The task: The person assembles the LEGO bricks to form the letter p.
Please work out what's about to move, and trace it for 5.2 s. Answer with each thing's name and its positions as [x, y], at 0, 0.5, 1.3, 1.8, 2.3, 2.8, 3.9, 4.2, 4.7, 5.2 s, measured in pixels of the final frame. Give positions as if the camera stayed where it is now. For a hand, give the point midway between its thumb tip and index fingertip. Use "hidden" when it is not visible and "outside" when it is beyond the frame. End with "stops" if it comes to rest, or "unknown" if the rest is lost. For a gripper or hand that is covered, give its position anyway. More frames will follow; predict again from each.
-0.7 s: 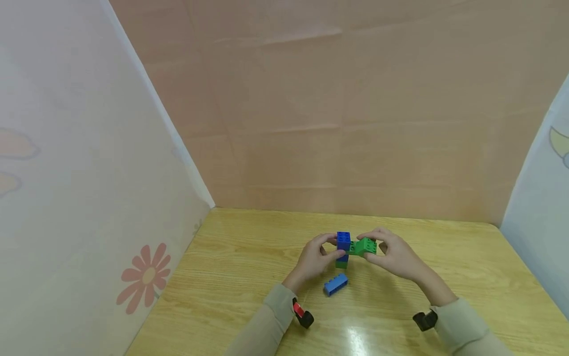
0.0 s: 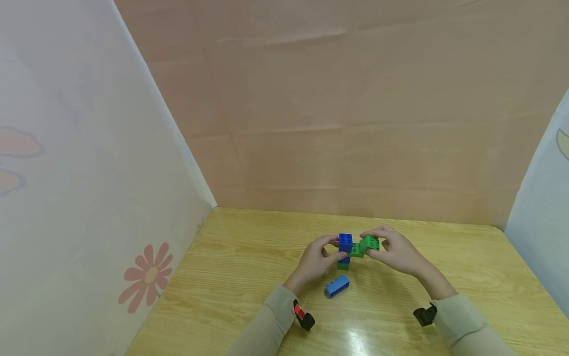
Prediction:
right hand: [369, 248] [368, 243] [364, 241] [364, 241] [367, 241] [371, 242] [353, 277] [350, 281] [346, 282] [345, 287]

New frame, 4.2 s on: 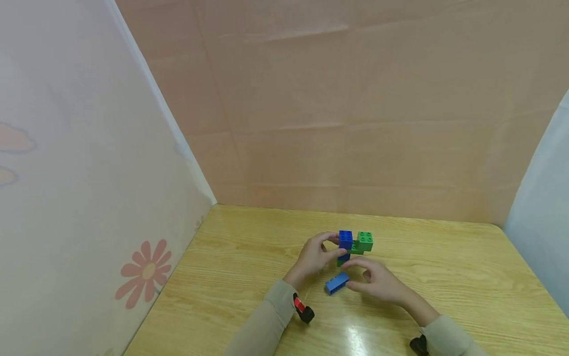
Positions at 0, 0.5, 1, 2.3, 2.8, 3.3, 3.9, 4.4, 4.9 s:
light blue long LEGO brick: [336, 283] [337, 283] [338, 285] [346, 286] [347, 276] [350, 252] [354, 235] stops
right hand: [350, 280] [346, 281] [345, 285] [353, 291] [355, 281] [359, 259] [361, 241] stops

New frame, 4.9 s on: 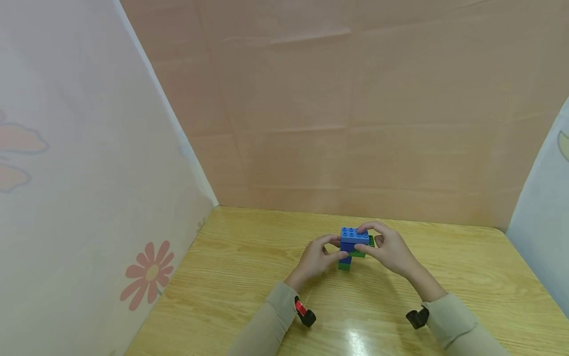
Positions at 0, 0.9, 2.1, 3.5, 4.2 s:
green square LEGO brick: [372, 242] [372, 242] [371, 243] [359, 243] [357, 248]
blue and green LEGO stack: [347, 252] [347, 252] [347, 254] [342, 258] [340, 262]
left hand: [351, 248] [351, 249] [350, 253] [344, 255] [343, 257]

